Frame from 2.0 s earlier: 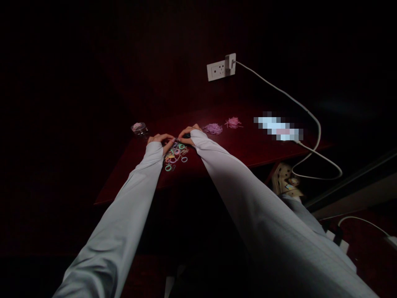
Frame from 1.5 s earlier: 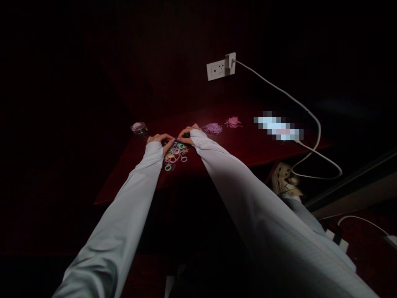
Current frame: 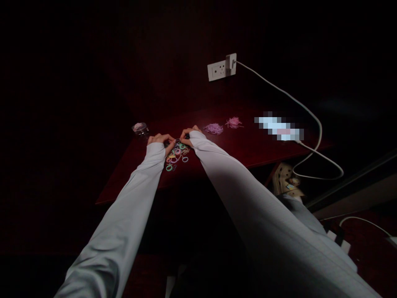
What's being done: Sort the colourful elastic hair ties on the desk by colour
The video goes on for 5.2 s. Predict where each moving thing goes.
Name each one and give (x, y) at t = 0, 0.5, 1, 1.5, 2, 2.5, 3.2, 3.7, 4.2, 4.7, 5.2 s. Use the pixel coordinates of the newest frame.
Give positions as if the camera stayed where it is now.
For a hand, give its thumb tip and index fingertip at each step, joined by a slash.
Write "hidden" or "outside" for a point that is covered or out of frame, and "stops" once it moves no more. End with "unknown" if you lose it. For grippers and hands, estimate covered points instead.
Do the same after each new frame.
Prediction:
left hand: (173, 142)/(173, 142) (172, 140)/(173, 142) (171, 138)/(171, 140) (170, 136)/(171, 138) (169, 137)/(169, 139) (172, 139)/(173, 138) (172, 139)/(173, 140) (172, 139)/(172, 141) (171, 140)/(172, 141) (166, 133)/(167, 134) (170, 138)/(170, 139)

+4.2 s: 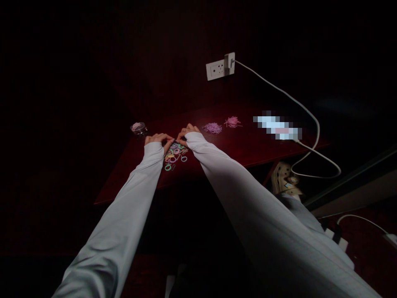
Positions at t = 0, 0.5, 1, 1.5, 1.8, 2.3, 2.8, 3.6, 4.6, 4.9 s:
thin blue elastic hair tie: (176, 139) (175, 137) (174, 138) (174, 136) (174, 136) (175, 137) (176, 138) (178, 136) (184, 130) (188, 129)
left hand: (170, 139)/(171, 141) (165, 132)/(166, 134) (169, 137)/(169, 138) (169, 137)/(169, 138) (169, 138)/(170, 139) (169, 139)/(170, 140) (170, 141)/(171, 141) stops
right hand: (175, 140)/(177, 142) (177, 138)/(179, 140) (172, 139)/(174, 141) (171, 136)/(174, 138) (174, 137)/(175, 138) (176, 137)/(176, 139) (176, 138)/(176, 140) (182, 135)/(182, 136) (185, 129)/(185, 132) (189, 129)/(190, 133)

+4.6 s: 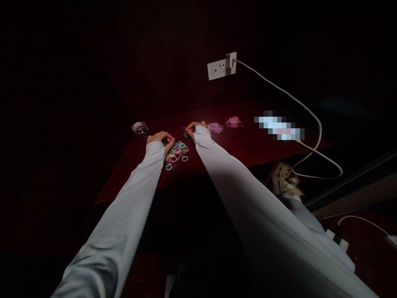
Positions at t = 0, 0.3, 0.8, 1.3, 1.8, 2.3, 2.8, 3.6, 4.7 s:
left hand: (172, 140)/(170, 142) (172, 140)/(171, 143) (172, 139)/(172, 143) (174, 140)/(174, 142) (177, 149)/(177, 147) (177, 150)/(176, 148) (176, 149)/(175, 149) (181, 150)/(181, 144) (180, 145)/(177, 145)

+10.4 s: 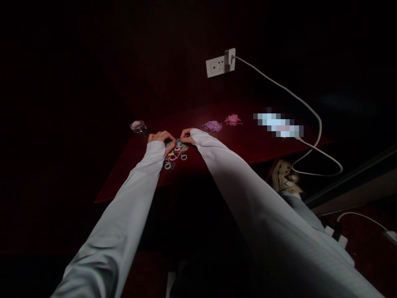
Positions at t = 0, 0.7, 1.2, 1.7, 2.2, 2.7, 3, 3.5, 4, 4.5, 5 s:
left hand: (174, 142)/(174, 143) (174, 141)/(173, 143) (173, 139)/(171, 141) (169, 138)/(167, 140) (165, 136)/(164, 138) (163, 135)/(162, 137) (162, 135)/(161, 137) (160, 134)/(160, 136) (159, 134)/(159, 136) (163, 135)/(162, 137) (174, 141)/(173, 143)

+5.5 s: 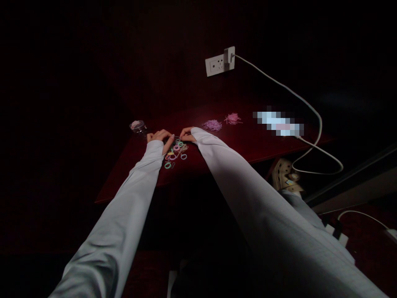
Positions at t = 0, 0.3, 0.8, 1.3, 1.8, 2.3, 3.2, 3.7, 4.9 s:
right hand: (178, 139)/(181, 139) (177, 139)/(180, 139) (177, 138)/(179, 138) (176, 135)/(179, 138) (171, 133)/(177, 137) (171, 136)/(179, 138) (172, 134)/(179, 137) (176, 130)/(182, 134) unknown

